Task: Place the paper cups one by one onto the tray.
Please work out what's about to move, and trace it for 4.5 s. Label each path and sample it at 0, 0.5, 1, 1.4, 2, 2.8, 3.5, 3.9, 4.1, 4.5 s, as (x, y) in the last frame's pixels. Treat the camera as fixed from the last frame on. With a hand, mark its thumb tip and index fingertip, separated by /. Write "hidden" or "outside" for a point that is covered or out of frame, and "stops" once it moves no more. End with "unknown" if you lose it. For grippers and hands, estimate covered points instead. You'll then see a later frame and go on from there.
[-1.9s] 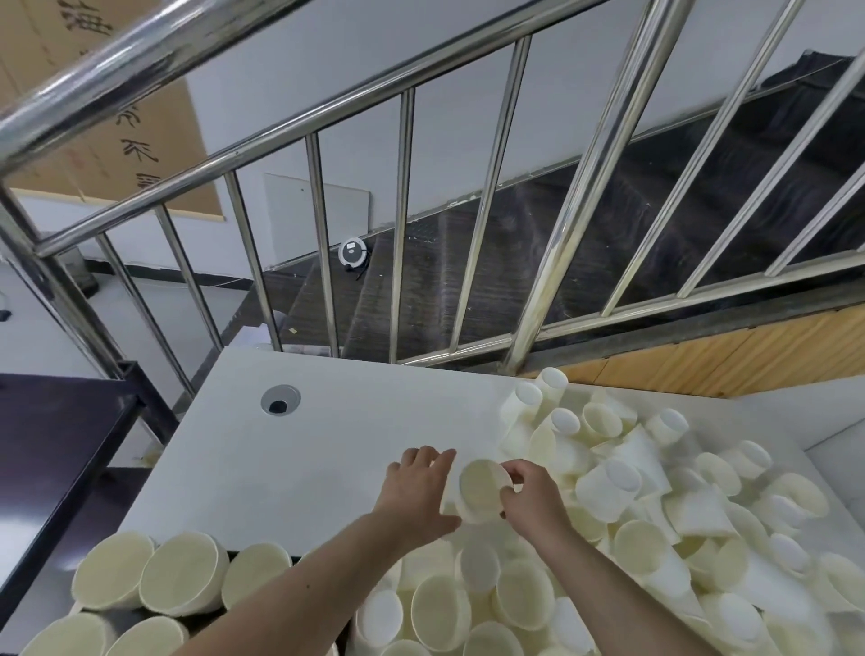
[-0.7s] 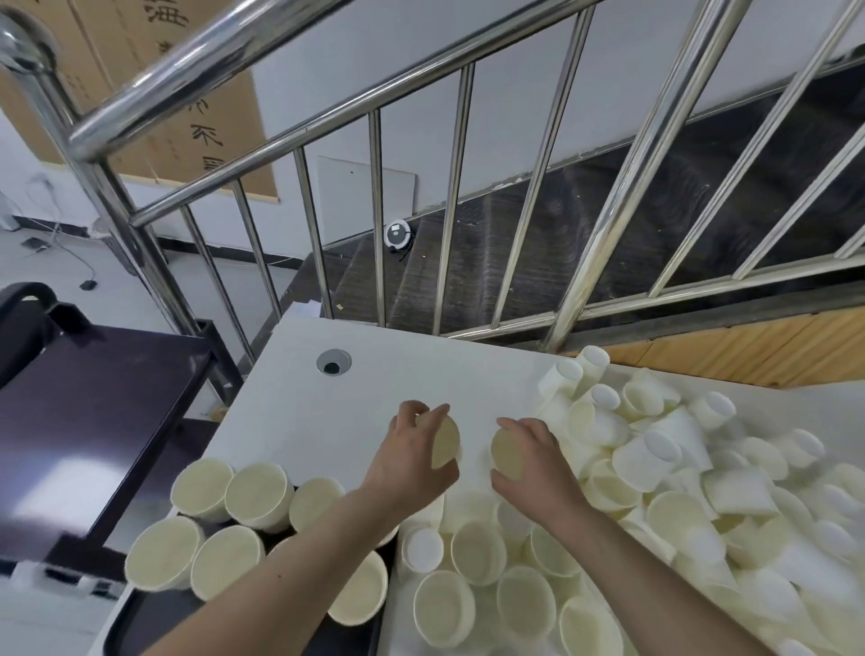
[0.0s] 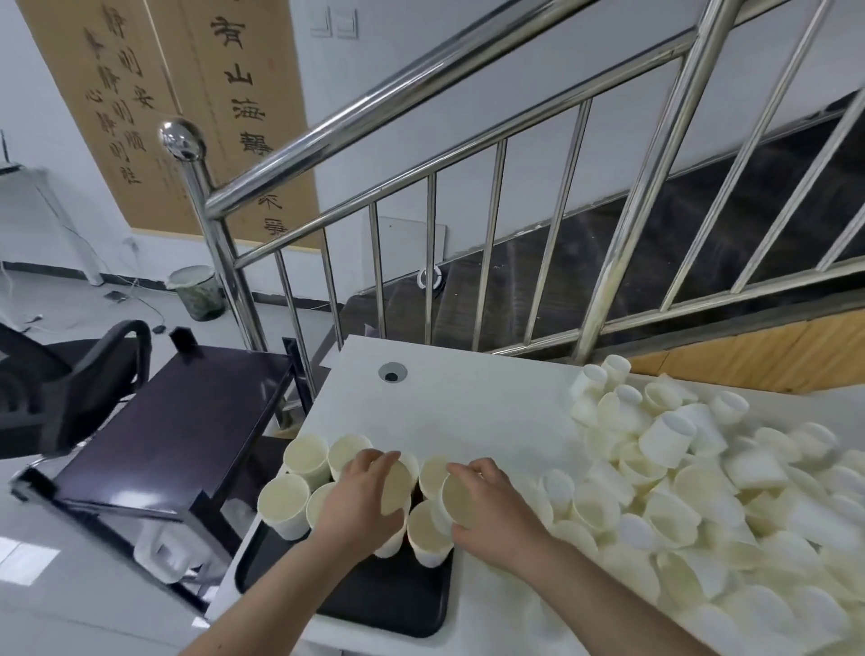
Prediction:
white paper cup: (458, 498) (426, 523) (425, 530) stops
white paper cup: (393, 487) (386, 512) (390, 518) (386, 518) stops
white paper cup: (524, 527) (524, 527) (524, 527) (524, 527) (524, 527) (526, 519) (483, 465) (413, 444) (404, 445) (408, 457)
white paper cup: (593, 514) (593, 514) (593, 514) (593, 514) (593, 514) (585, 508) (562, 469) (474, 449) (451, 450) (440, 463)
left hand: (402, 502)/(399, 441) (391, 527)/(402, 472) (387, 527)/(404, 488) (419, 515)/(431, 477) (540, 538)/(538, 489) (530, 522)/(542, 474) (499, 481)/(493, 426) (421, 458)/(422, 408) (408, 456)/(412, 410) (411, 465)/(419, 422)
right hand: (456, 519)/(446, 459) (421, 533)/(419, 473) (426, 538)/(424, 490) (453, 517)/(460, 473) (610, 531)/(599, 481) (604, 520)/(584, 481) (565, 489)/(561, 437) (466, 469)/(474, 415) (441, 467)/(453, 416) (431, 479)/(442, 428)

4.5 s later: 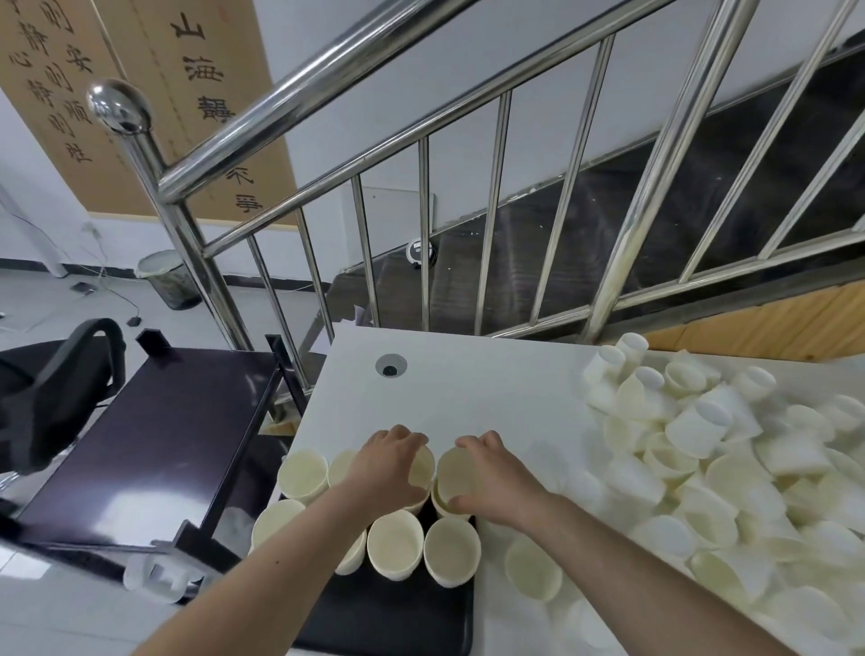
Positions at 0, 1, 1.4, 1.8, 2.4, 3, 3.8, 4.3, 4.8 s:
white paper cup: (419, 469) (415, 485) (405, 485) stops
white paper cup: (456, 475) (449, 493) stops
white paper cup: (532, 569) (532, 569) (532, 569) (532, 569) (541, 575) (518, 532) (297, 449) (309, 461) (312, 471)
white paper cup: (603, 560) (603, 560) (603, 560) (603, 560) (594, 556) (587, 518) (355, 459) (346, 467) (349, 474)
left hand: (424, 483)/(428, 431) (423, 489)/(422, 449) (531, 524)/(537, 468) (539, 593)/(559, 537) (538, 585)/(559, 539) (537, 554)/(532, 483) (301, 465)/(299, 405) (307, 475)/(311, 419) (311, 479)/(311, 430)
right hand: (449, 498)/(456, 436) (444, 497)/(456, 465) (560, 499)/(552, 460) (599, 578)/(591, 512) (590, 575)/(582, 519) (580, 541)/(563, 478) (342, 477)/(346, 416) (331, 481)/(338, 428) (336, 487)/(349, 444)

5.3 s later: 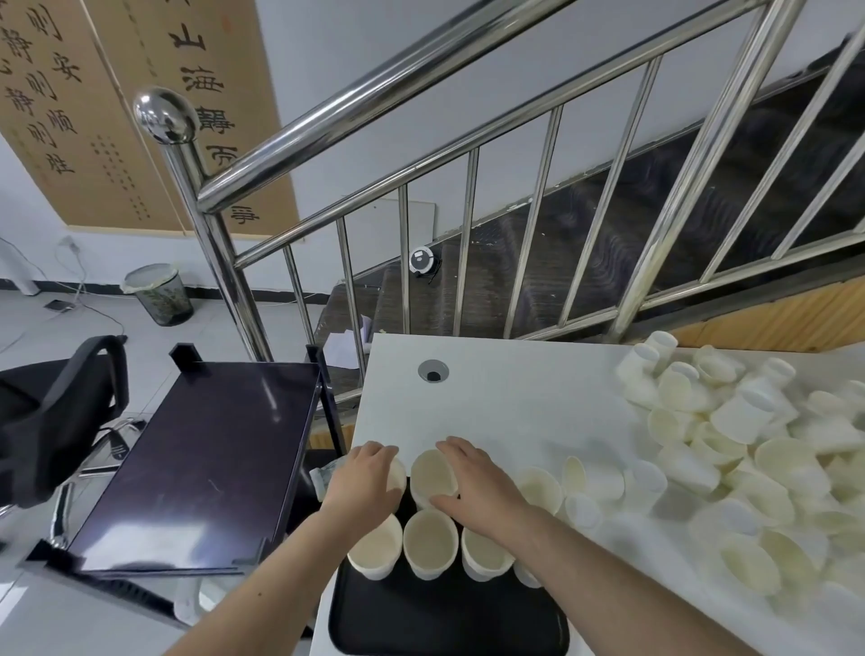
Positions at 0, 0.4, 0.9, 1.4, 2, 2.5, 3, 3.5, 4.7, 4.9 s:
white paper cup: (593, 480) (593, 480) (593, 480) (593, 480) (597, 478) (577, 463) hidden hidden (588, 439) (596, 440)
white paper cup: (643, 486) (643, 486) (643, 486) (643, 486) (637, 485) (645, 467) (637, 446) (630, 443) (625, 467) (641, 463)
left hand: (400, 480)/(398, 436) (494, 473)/(491, 426) (646, 508)/(628, 461) (630, 491)/(611, 452) (593, 490)/(586, 456) (590, 475)/(584, 431) (647, 465)/(615, 404) (652, 459)/(643, 406) (604, 449)/(593, 405) (619, 449)/(599, 398)
right hand: (434, 491)/(437, 437) (549, 491)/(539, 435) (709, 521)/(691, 463) (691, 512)/(670, 464) (642, 489)/(621, 451) (657, 468)/(641, 433) (664, 433)/(659, 417) (649, 424)/(646, 419) (639, 476)/(620, 433) (650, 478)/(637, 430)

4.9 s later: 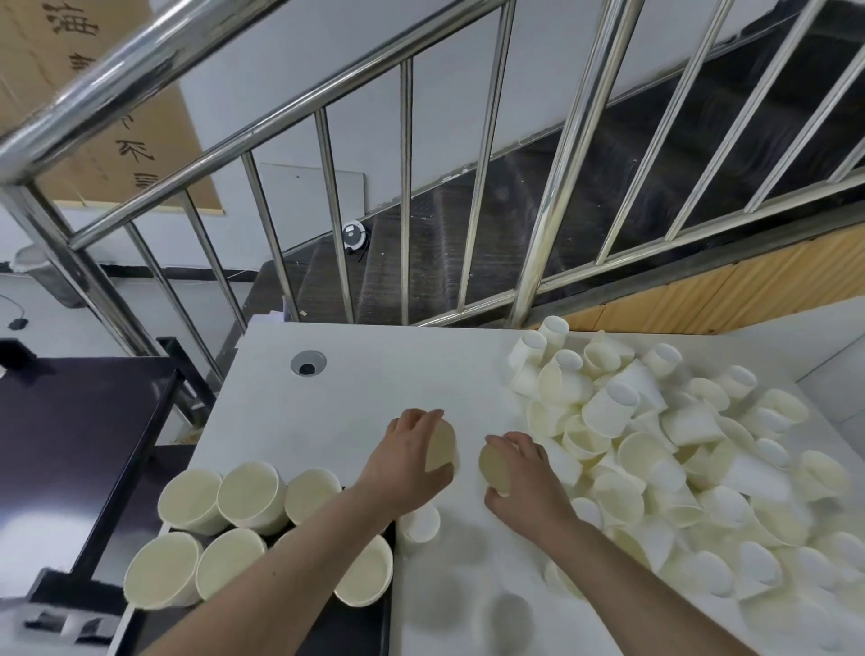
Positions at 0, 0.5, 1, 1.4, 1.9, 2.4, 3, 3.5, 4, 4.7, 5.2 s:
white paper cup: (438, 446) (355, 550) (167, 567) (149, 560) (174, 572) (176, 571) (158, 572) stops
white paper cup: (497, 465) (450, 538) (296, 563) (225, 557) (228, 568) (235, 566) (227, 564) stops
white paper cup: (419, 525) (419, 525) (419, 525) (419, 525) (419, 525) (419, 525) (419, 525) (419, 525) (431, 536) (474, 515) (480, 503)
left hand: (450, 460)/(440, 402) (378, 574)/(358, 489) (175, 593)/(158, 506) (149, 581)/(145, 500) (164, 602)/(172, 527) (160, 597)/(176, 527) (261, 601)/(282, 529) (431, 654)/(437, 579) (430, 548)/(443, 504) (475, 533)/(465, 477) (485, 531)/(472, 455)
right hand: (490, 486)/(487, 432) (449, 576)/(434, 497) (282, 612)/(267, 529) (200, 589)/(196, 516) (201, 600)/(207, 532) (207, 600)/(218, 528) (335, 612)/(339, 542) (513, 639)/(506, 563) (507, 578)/(502, 521) (514, 511)/(504, 527) (493, 517)/(485, 522)

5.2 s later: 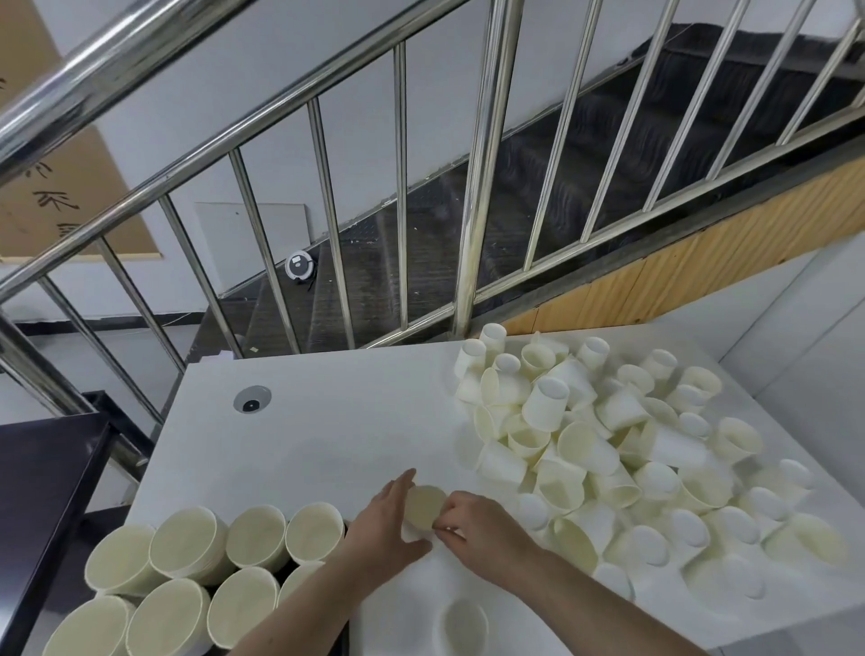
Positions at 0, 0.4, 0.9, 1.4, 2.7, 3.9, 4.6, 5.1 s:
white paper cup: (424, 510) (413, 526) (411, 537) (402, 547) (402, 547) (423, 540) (341, 645) (217, 607)
white paper cup: (462, 629) (462, 629) (462, 629) (459, 625) (464, 562) (457, 555) (401, 602) (308, 577)
left hand: (432, 537)/(416, 465) (410, 550)/(410, 496) (415, 556)/(413, 487) (419, 608)/(418, 545) (470, 596)/(456, 518) (419, 557)/(424, 499) outside/(342, 569) (228, 623)/(218, 533)
right hand: (438, 522)/(433, 528) (441, 537)/(419, 521) (443, 576)/(438, 552) outside/(440, 580) (494, 563)/(476, 546) (453, 582)/(448, 515) (399, 652)/(380, 562) (290, 623)/(286, 540)

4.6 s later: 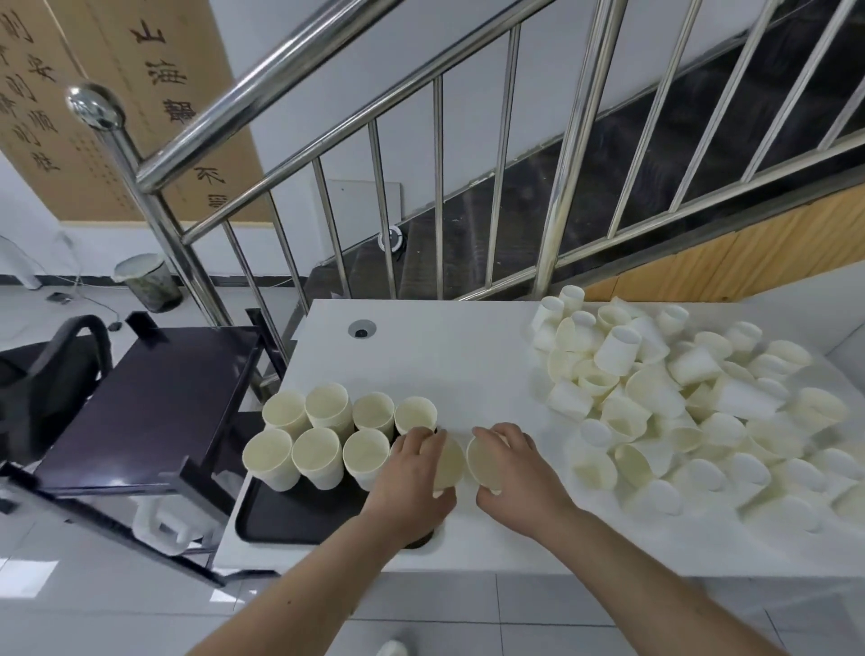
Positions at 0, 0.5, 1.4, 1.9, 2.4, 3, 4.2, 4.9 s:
white paper cup: (446, 464) (362, 430) (373, 450) (369, 452) stops
white paper cup: (485, 461) (415, 434) (410, 461) (416, 454) (410, 459) stops
white paper cup: (592, 467) (592, 467) (592, 467) (592, 467) (592, 467) (592, 467) (567, 441) (552, 434)
left hand: (453, 482)/(446, 423) (367, 443)/(360, 387) (371, 465)/(378, 428) (395, 452)/(405, 412) (483, 468)/(489, 422) (593, 487)/(586, 438) (582, 449)/(572, 406) (562, 441)/(556, 399)
right hand: (485, 483)/(474, 424) (408, 451)/(406, 401) (400, 468)/(408, 428) (406, 457)/(425, 415) (527, 466)/(532, 426) (639, 485)/(631, 443) (634, 438)/(611, 404) (636, 432)/(601, 402)

